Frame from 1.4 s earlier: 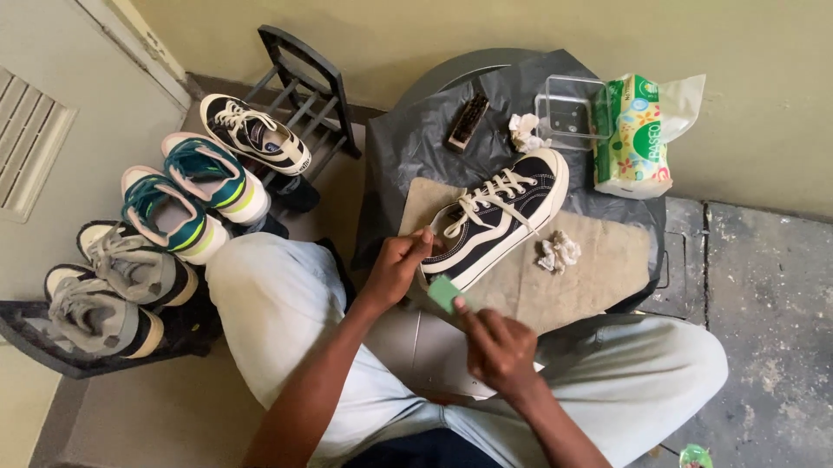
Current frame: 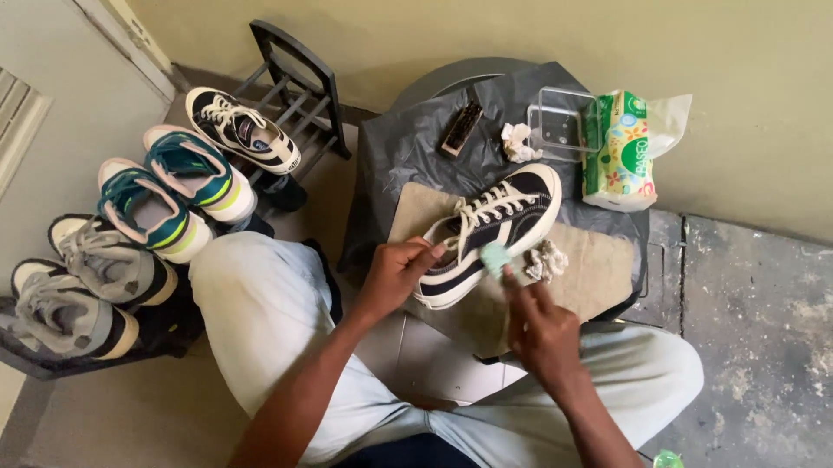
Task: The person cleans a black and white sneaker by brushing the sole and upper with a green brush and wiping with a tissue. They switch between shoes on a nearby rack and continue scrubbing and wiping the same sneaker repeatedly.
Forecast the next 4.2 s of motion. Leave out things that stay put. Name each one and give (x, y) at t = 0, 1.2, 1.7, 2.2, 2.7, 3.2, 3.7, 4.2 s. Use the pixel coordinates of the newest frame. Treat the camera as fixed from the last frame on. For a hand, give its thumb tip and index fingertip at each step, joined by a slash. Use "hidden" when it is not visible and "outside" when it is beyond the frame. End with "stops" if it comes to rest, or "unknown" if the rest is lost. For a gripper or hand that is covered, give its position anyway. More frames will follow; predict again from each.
green brush: (505, 273) (589, 249) (575, 253) stops
crumpled used tissue: (545, 261) (545, 261) (552, 252) (544, 219) (514, 247) (474, 273) (436, 295) (416, 306)
left hand: (440, 247)/(421, 280) (427, 240)/(427, 272) (432, 242)/(422, 277) (436, 242)/(437, 272) (433, 240)/(437, 266) (426, 237)/(431, 266) (416, 231)/(418, 270) (417, 231)/(393, 268)
right hand: (517, 299)/(498, 279) (598, 253)/(603, 249) (553, 259)/(549, 244) (551, 228)/(547, 205) (521, 256)/(517, 234) (478, 284)/(476, 262) (446, 312)/(439, 292) (431, 322)/(425, 299)

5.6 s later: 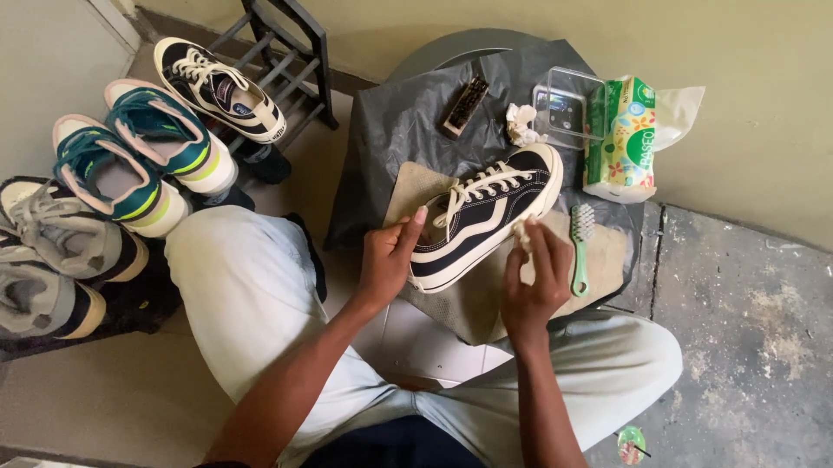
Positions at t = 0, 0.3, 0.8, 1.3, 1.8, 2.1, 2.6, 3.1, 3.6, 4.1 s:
crumpled used tissue: (523, 234) (525, 214) (514, 221) (512, 222) (489, 247) (466, 257) (425, 278) (462, 284) (497, 270) (500, 270)
left hand: (422, 215)/(410, 261) (421, 217)/(409, 263) (430, 222)/(435, 251) (428, 224)/(432, 252) (428, 224)/(432, 251) (427, 225)/(427, 258) (425, 224)/(409, 258) (421, 223)/(400, 259) (422, 222)/(424, 258) (417, 219)/(425, 255)
right hand: (528, 244)/(527, 223) (527, 222)/(527, 200) (518, 225)/(512, 204) (513, 227)/(509, 206) (492, 251)/(485, 228) (471, 263)/(460, 239) (430, 286)/(423, 267) (472, 297)/(471, 270) (487, 282)/(504, 255) (489, 280)/(503, 253)

